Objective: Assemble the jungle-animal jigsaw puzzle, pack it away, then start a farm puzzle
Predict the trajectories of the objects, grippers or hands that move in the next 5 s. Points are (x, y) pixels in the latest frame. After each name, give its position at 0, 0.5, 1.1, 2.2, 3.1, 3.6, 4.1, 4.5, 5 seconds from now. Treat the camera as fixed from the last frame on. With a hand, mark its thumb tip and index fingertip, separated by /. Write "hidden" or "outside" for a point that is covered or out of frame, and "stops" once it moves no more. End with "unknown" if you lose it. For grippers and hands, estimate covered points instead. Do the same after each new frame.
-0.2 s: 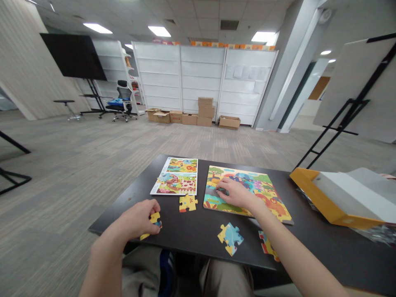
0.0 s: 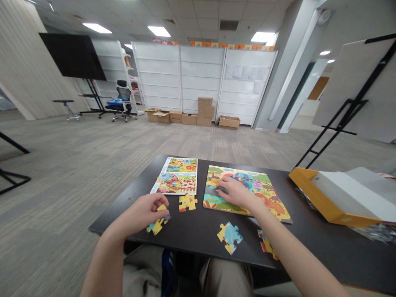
yellow jigsaw piece with grey and blue patches: (159, 219) (209, 192) (239, 169) (239, 182) (237, 189) (233, 191) (233, 191) (233, 191) hidden
mostly yellow jigsaw piece: (188, 202) (188, 202) (188, 202) (188, 202) (188, 202) (188, 202) (190, 200) (196, 198) (226, 187)
left hand: (166, 216)/(164, 211) (208, 184)/(202, 183) (218, 186)/(217, 178) (212, 192)/(212, 188) (213, 193)/(213, 190) (197, 183)/(199, 181) (186, 209)/(185, 196) (191, 199)/(187, 197) (218, 190)/(216, 188)
right hand: (219, 191)/(217, 191) (214, 200)/(216, 205) (240, 168)/(240, 165) (241, 184)/(240, 181) (235, 193)/(234, 188) (240, 182)/(240, 183) (242, 181)/(241, 183) (243, 181)/(241, 183) (230, 195)/(225, 186)

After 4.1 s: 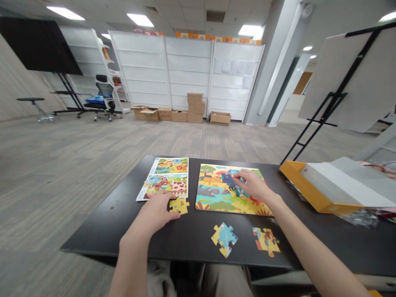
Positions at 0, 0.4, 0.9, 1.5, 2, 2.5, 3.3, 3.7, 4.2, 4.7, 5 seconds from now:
mostly yellow jigsaw piece: (179, 205) (185, 205) (218, 190) (222, 186) (226, 187) (243, 186) (241, 190) (241, 194) (241, 194) hidden hidden
yellow and red jigsaw piece: (266, 241) (266, 241) (266, 241) (266, 241) (266, 241) (266, 241) (266, 241) (268, 242) (264, 229) (229, 193) (223, 177)
left hand: (177, 213)/(176, 199) (182, 203)/(178, 201) (210, 190)/(208, 188) (212, 189)/(213, 187) (219, 192)/(219, 189) (216, 200)/(218, 194) (212, 200)/(214, 195) (275, 261)/(266, 234) (253, 230)/(260, 218) (226, 191)/(223, 182) (215, 183)/(213, 178)
right hand: (235, 179)/(234, 180) (235, 178)/(234, 180) (223, 195)/(217, 185) (224, 185)/(224, 182) (228, 184)/(227, 184) (242, 184)/(244, 182) (242, 192)/(239, 187) (239, 185)/(240, 184) (240, 186)/(237, 188) (230, 202)/(223, 194) (232, 179)/(235, 181)

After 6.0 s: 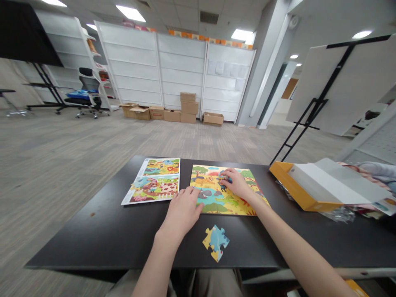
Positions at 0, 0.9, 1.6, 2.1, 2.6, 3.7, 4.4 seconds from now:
light blue and yellow jigsaw piece: (216, 242) (218, 241) (222, 226) (217, 205) (236, 176) (229, 176) (229, 176)
left hand: (200, 203)/(200, 195) (219, 252)/(219, 226) (222, 224)/(221, 214) (213, 200)/(211, 198) (202, 204)/(200, 196) (204, 208)/(201, 198) (201, 211)/(200, 198)
right hand: (221, 180)/(220, 176) (228, 174)/(228, 174) (245, 161)/(243, 165) (222, 203)/(220, 201) (236, 174)/(238, 172) (231, 176)/(231, 176) (262, 159)/(260, 160)

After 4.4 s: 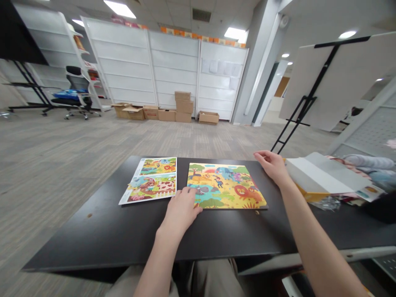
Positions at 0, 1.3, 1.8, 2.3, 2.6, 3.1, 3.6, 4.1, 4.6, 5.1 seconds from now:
blue and multicoloured jigsaw piece: (138, 182) (138, 182) (144, 185) (189, 191) (217, 194) (246, 167) (241, 174) (239, 174) (239, 174) (242, 171)
left hand: (198, 207)/(197, 195) (174, 191)/(173, 183) (146, 187)/(140, 179) (184, 189)/(180, 176) (214, 191)/(212, 181) (205, 198)/(207, 191) (212, 210)/(207, 191) stops
right hand: (255, 154)/(254, 156) (264, 207)/(266, 197) (269, 204)/(268, 198) (272, 196)/(270, 194) (219, 194)/(217, 189) (243, 169)/(241, 165) (238, 175)/(236, 171) (235, 180)/(233, 173) (236, 179)/(234, 170) (238, 171)/(239, 170)

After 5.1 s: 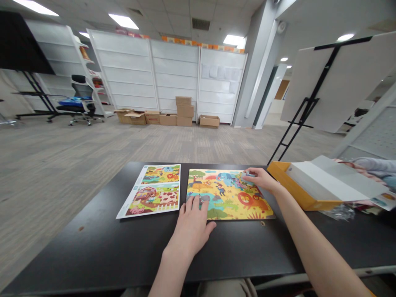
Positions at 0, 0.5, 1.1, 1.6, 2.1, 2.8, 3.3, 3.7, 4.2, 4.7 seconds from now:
left hand: (212, 222)/(208, 201) (213, 220)/(208, 200) (212, 220)/(209, 201) (212, 220)/(209, 201) (212, 221)/(209, 202) (212, 221)/(208, 202) (207, 219)/(205, 202) (190, 218)/(195, 208) (189, 218)/(194, 210) (189, 218)/(194, 203)
right hand: (241, 178)/(242, 176) (244, 176)/(244, 173) (241, 177)/(243, 174) (246, 184)/(239, 174) (242, 180)/(243, 173) (241, 183)/(241, 179) (237, 183)/(235, 183) (238, 181)/(237, 182) (245, 178)/(246, 178) (288, 182)/(296, 179)

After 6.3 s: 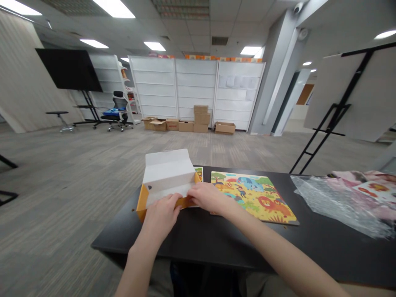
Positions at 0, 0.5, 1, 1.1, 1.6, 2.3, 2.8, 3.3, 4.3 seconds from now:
yellow cardboard box with white lid: (170, 190) (170, 191) (170, 191) (170, 191) (170, 191) (170, 191) (170, 191) (170, 190) (206, 188)
green corner jigsaw piece: (264, 180) (264, 180) (264, 180) (264, 180) (264, 180) (263, 176) (263, 175) (267, 174) (279, 177)
left hand: (178, 205)/(182, 200) (210, 196)/(211, 192) (236, 220)/(236, 211) (234, 221)/(235, 214) (231, 216)/(233, 215) (231, 215)/(234, 213) (227, 200)/(230, 195) (187, 197)/(186, 194) (223, 197)/(226, 196)
right hand: (191, 200)/(190, 200) (263, 172)/(262, 174) (256, 179)/(253, 176) (256, 179)/(254, 176) (255, 179)/(254, 176) (255, 176)/(255, 176) (256, 175)/(255, 175) (262, 173)/(261, 173) (273, 176)/(273, 176)

